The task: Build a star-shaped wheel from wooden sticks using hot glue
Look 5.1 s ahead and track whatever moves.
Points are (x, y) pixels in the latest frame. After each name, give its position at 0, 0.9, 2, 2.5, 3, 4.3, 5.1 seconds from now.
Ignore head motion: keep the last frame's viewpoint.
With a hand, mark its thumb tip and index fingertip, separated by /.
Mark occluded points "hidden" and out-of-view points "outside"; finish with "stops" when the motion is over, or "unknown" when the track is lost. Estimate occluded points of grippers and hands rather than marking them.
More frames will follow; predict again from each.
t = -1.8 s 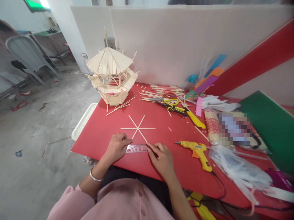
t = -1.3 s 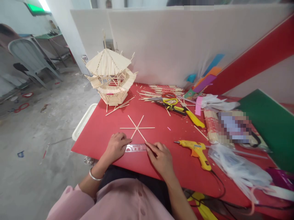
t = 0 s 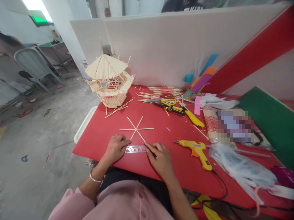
left hand: (126, 142)/(131, 142) (126, 142)/(131, 142) (127, 143)/(131, 143) (127, 142)/(131, 142) (127, 142)/(131, 142) (128, 142)/(131, 141) (128, 154)/(131, 154)
right hand: (147, 148)/(145, 143) (148, 148)/(145, 143) (148, 148)/(146, 143) (147, 148)/(145, 143) (147, 148)/(145, 144) (148, 148)/(146, 142) (145, 157)/(144, 151)

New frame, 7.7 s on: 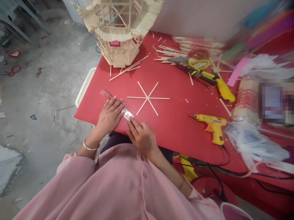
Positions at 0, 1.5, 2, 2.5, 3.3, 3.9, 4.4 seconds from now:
clear plastic ruler: (120, 107) (124, 103) (124, 103) (124, 102) (125, 102) (120, 108) (117, 120)
right hand: (127, 132)/(128, 121) (128, 130)/(130, 119) (128, 131)/(130, 119) (128, 130)/(130, 118) (128, 131)/(130, 118) (129, 130)/(131, 119) (128, 136)/(126, 132)

